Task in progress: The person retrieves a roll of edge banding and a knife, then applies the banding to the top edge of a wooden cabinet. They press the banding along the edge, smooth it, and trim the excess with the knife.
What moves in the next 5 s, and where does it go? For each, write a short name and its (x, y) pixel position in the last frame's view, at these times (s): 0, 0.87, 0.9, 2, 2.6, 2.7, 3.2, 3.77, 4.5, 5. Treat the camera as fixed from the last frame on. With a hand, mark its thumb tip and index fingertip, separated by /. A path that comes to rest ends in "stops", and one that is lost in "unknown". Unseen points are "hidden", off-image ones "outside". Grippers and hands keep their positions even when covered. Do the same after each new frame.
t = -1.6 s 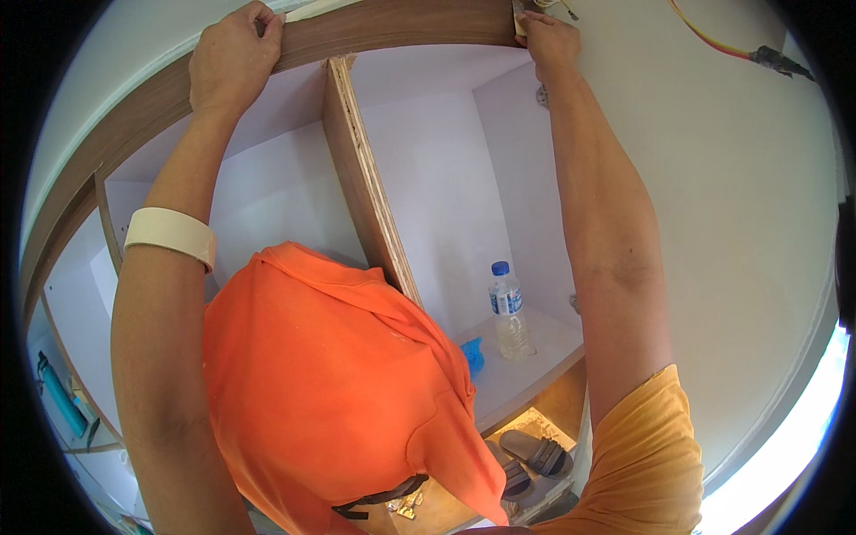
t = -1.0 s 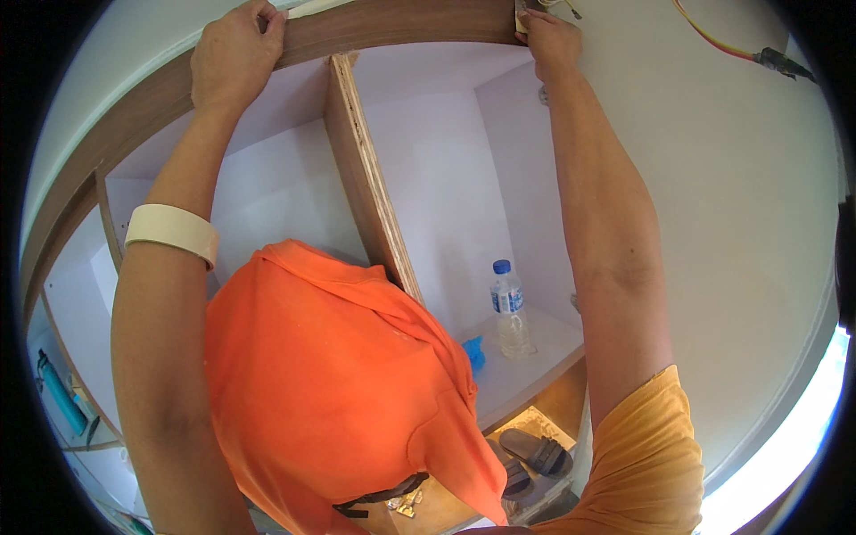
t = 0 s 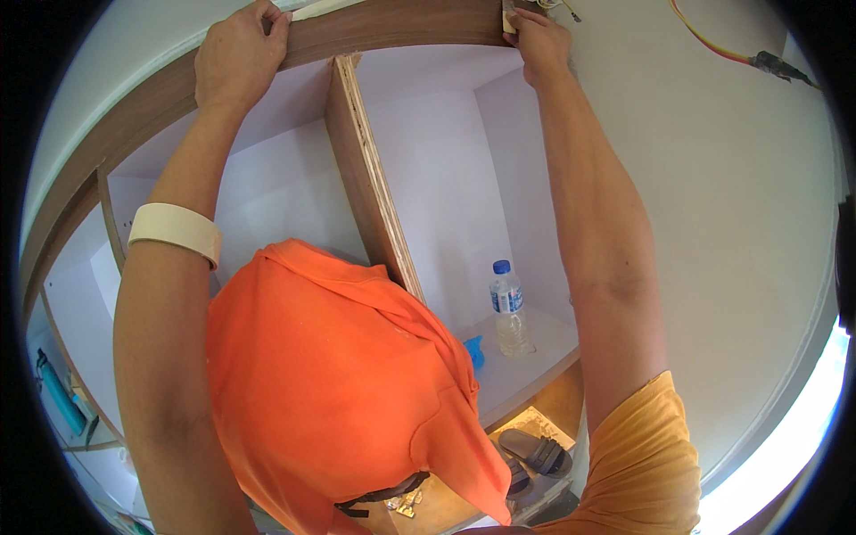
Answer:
right hand: (510, 13)/(510, 12) (497, 13)/(497, 10) (495, 14)/(495, 10) (535, 19)/(533, 13) outside outside outside outside outside outside

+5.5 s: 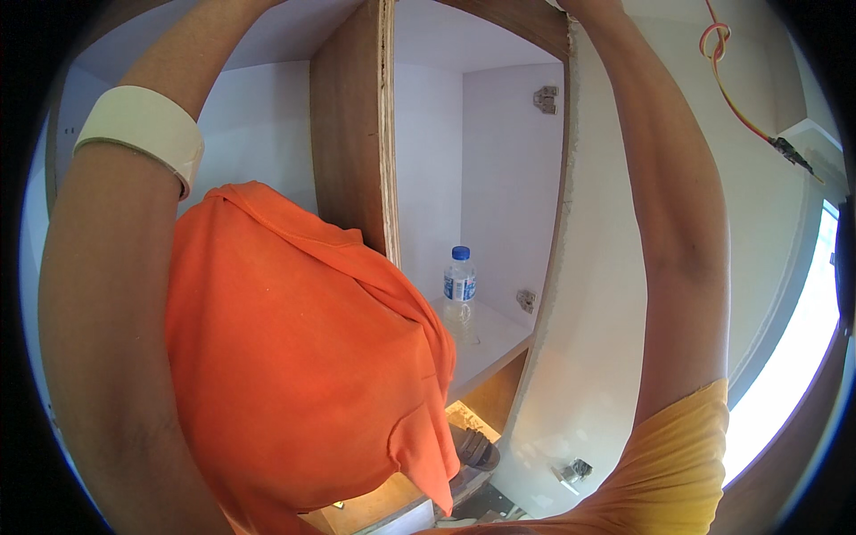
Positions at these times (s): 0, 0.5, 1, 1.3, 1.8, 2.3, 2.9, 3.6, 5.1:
small knife blade with taped handle: hidden hidden hidden hidden hidden (521, 12) (507, 3) outside outside
right hand: outside outside outside outside outside (528, 21)/(529, 27) (511, 3)/(511, 9) outside outside

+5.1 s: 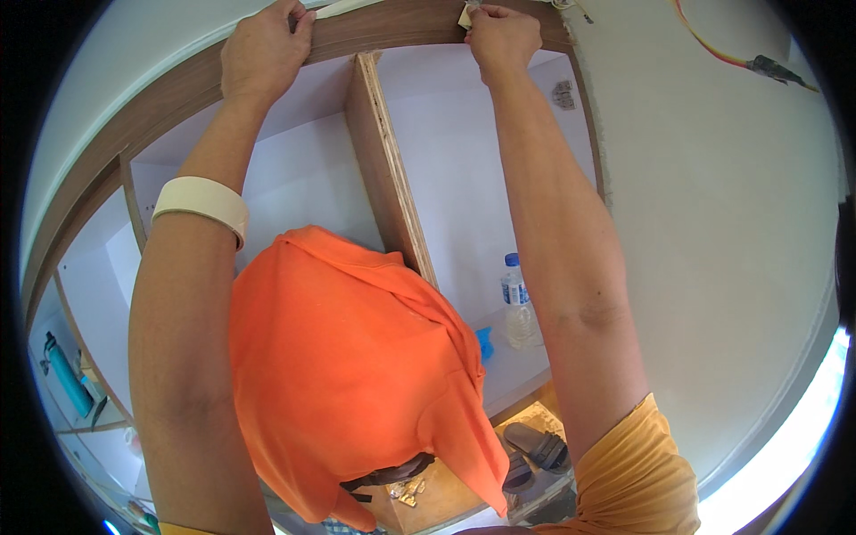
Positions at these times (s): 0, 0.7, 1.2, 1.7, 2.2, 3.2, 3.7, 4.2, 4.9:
small knife blade with taped handle: (468, 13) (444, 14) (440, 12) (437, 15) (443, 12) (416, 14) outside hidden hidden
right hand: (477, 6)/(477, 10) (454, 3)/(454, 11) (452, 1)/(454, 5) (447, 2)/(447, 9) (450, 4)/(445, 11) (428, 4)/(424, 10) outside outside outside

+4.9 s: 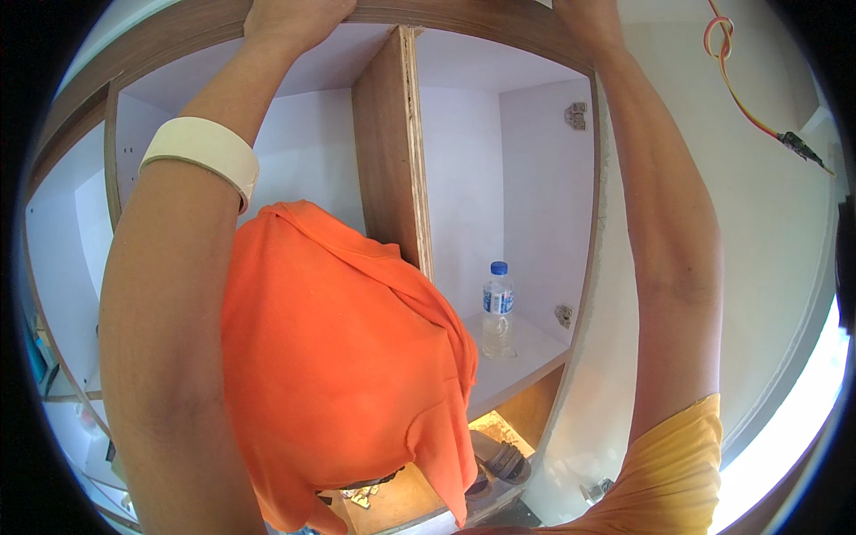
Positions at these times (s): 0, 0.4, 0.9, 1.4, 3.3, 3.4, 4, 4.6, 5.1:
right hand: outside outside outside outside (593, 8)/outside (590, 6)/outside outside outside (593, 7)/outside

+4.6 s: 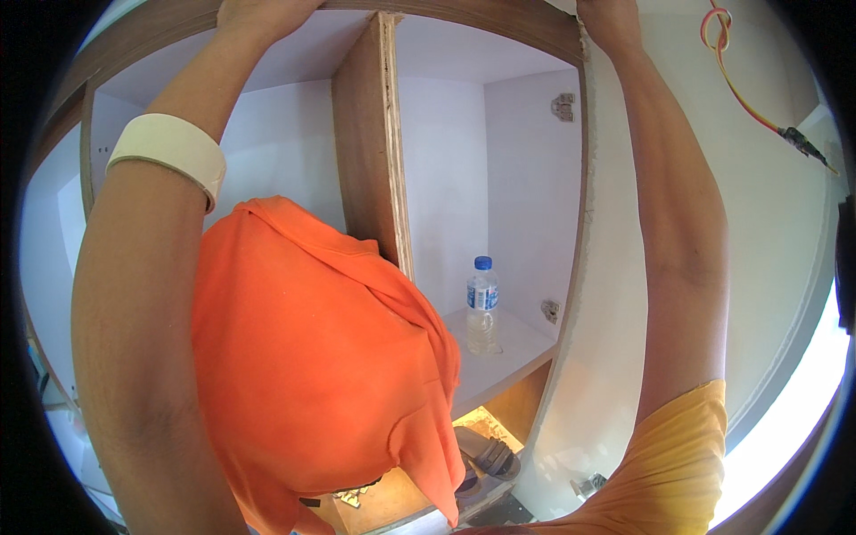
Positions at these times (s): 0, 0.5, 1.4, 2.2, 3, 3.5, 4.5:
small knife blade with taped handle: hidden hidden hidden (532, 393) (512, 415) stops
left hand: outside outside outside outside outside outside (161, 19)/(143, 41)
right hand: outside outside (620, 5)/outside (541, 403)/(540, 395) (521, 423)/(519, 415) (525, 424)/(525, 418) (527, 425)/(527, 420)

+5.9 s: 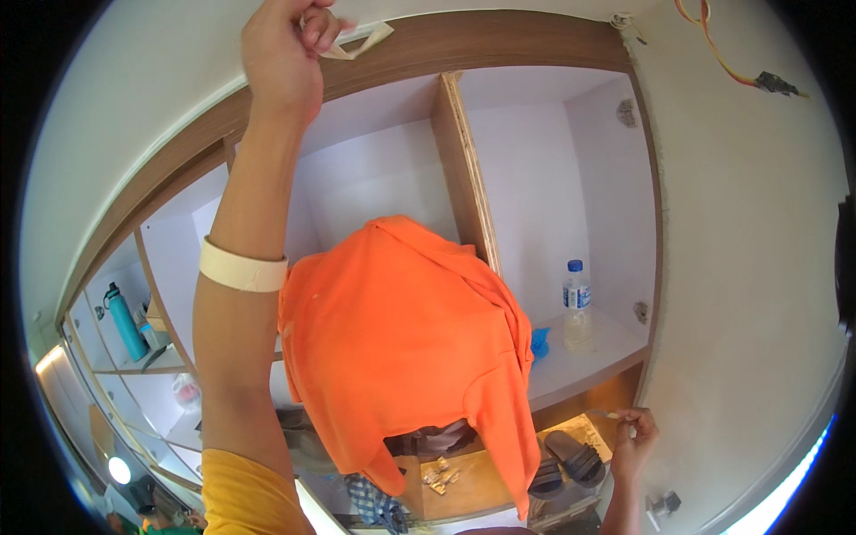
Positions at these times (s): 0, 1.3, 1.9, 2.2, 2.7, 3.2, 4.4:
cream tape strip: (358, 47) (354, 48) (336, 56) (326, 61) (313, 65) stops
small knife blade with taped handle: (613, 415) (592, 423) (583, 430) (595, 413) (540, 123) (504, 33) (479, 33)
left hand: outside/(318, 10) (341, 54)/(318, 79) (316, 68)/(298, 89) (303, 77)/(288, 98) (279, 91)/(264, 109) (287, 97)/(269, 112) (295, 92)/(270, 108)
right hand: (624, 423)/(621, 417) (605, 432)/(602, 426) (598, 438)/(593, 434) (609, 419)/(610, 414) (546, 138)/(550, 129) (501, 35)/(510, 34) (478, 29)/(479, 32)

